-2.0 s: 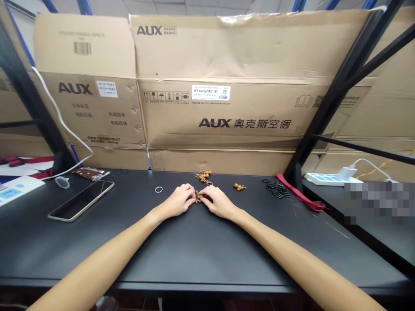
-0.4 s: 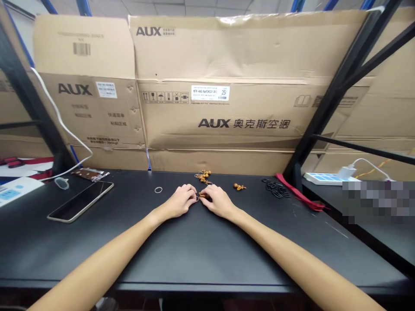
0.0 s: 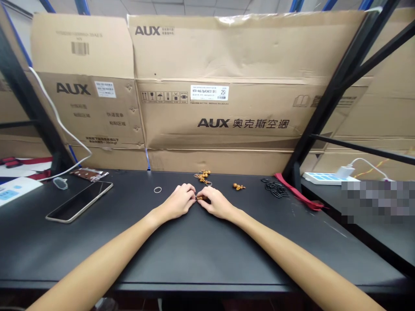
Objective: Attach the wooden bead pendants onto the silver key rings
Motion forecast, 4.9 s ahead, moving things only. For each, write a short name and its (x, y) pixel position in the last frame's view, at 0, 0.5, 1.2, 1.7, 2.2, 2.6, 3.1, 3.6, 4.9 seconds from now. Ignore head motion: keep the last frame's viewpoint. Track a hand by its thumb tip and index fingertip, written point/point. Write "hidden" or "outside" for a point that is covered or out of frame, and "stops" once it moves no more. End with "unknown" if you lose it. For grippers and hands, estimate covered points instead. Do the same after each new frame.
wooden bead pendant: (200, 198) (202, 197) (204, 196) (201, 194) (199, 180) stops
silver key ring: (196, 197) (197, 197) (198, 198) (196, 196) (193, 178) stops
wooden bead pendant: (238, 187) (238, 187) (238, 187) (238, 187) (238, 187) (238, 187) (238, 187) (238, 187) (203, 196)
left hand: (196, 199)/(195, 202) (196, 200)/(194, 203) (196, 200)/(196, 203) (197, 201)/(193, 203) (196, 199)/(195, 190) (195, 202)/(195, 189) (196, 203)/(196, 189) (196, 202)/(196, 190) (196, 201)/(200, 195)
right hand: (200, 200)/(198, 200) (201, 199)/(199, 199) (203, 198)/(202, 197) (204, 194)/(207, 198) (199, 202)/(198, 191) stops

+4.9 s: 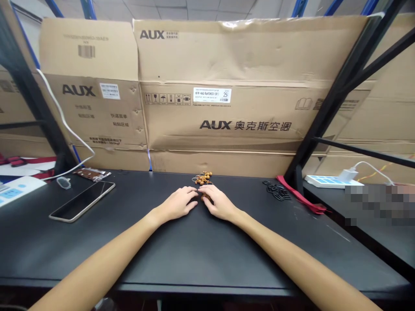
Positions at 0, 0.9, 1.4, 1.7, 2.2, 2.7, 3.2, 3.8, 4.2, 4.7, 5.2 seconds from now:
left hand: (197, 202)/(201, 196) (193, 197)/(191, 199) (195, 199)/(191, 202) (193, 197)/(191, 200) (196, 195)/(196, 200) (197, 196)/(197, 202) (197, 196)/(198, 201) (198, 196)/(199, 202) (199, 200)/(194, 204) stops
right hand: (205, 198)/(197, 191) (209, 201)/(204, 196) (208, 203)/(202, 203) (206, 202)/(201, 201) (205, 197)/(203, 197) (204, 200)/(202, 199) stops

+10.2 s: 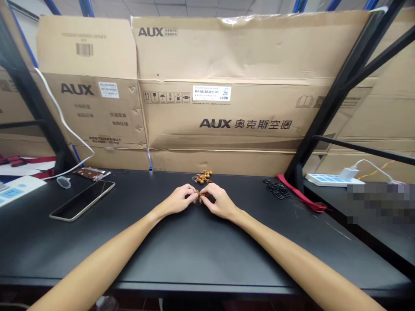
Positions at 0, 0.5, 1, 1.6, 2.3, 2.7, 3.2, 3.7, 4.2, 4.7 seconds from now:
wooden bead pendant: (200, 197) (200, 197) (200, 194) (201, 193) (199, 183) stops
silver key ring: (198, 200) (198, 201) (197, 194) (195, 193) (194, 181) stops
wooden bead pendant with key ring: (206, 180) (206, 180) (206, 180) (206, 180) (206, 180) (206, 180) (206, 180) (206, 180) (209, 183) (201, 193)
left hand: (198, 194)/(195, 204) (199, 196)/(198, 202) (199, 199)/(197, 202) (199, 203)/(195, 203) (194, 198)/(192, 187) (191, 197)/(189, 186) unknown
right hand: (203, 197)/(201, 197) (203, 196)/(200, 196) (205, 194)/(203, 194) (203, 198)/(206, 200) (202, 202)/(201, 189) (208, 198)/(208, 187) unknown

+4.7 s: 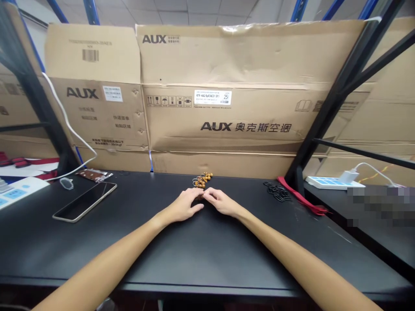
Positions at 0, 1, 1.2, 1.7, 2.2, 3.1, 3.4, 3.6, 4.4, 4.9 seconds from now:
wooden bead pendant with key ring: (202, 195) (205, 205) (203, 204) (202, 205) (201, 209) (200, 205) (198, 202) stops
left hand: (202, 206)/(206, 194) (204, 202)/(203, 206) (202, 199)/(202, 203) (203, 198)/(202, 203) (206, 202)/(206, 204) (203, 198)/(201, 203) (201, 195)/(199, 200) stops
right hand: (204, 194)/(206, 200) (206, 193)/(212, 202) (205, 193)/(213, 203) (202, 197)/(209, 206) (198, 200)/(213, 206) (203, 195)/(205, 203) (200, 207)/(202, 205) (202, 199)/(203, 202) (202, 200)/(202, 201) (202, 198)/(207, 200)

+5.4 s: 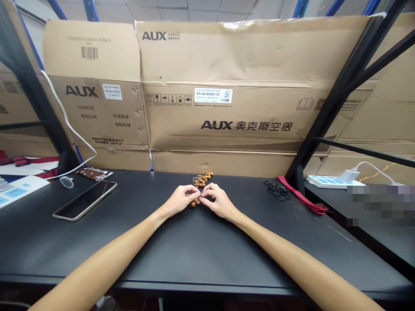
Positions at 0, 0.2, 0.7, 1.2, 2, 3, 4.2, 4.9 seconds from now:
left hand: (201, 194)/(200, 197) (202, 195)/(201, 198) (202, 196)/(201, 202) (203, 206)/(199, 195) (193, 194)/(200, 193) (196, 196)/(198, 199) stops

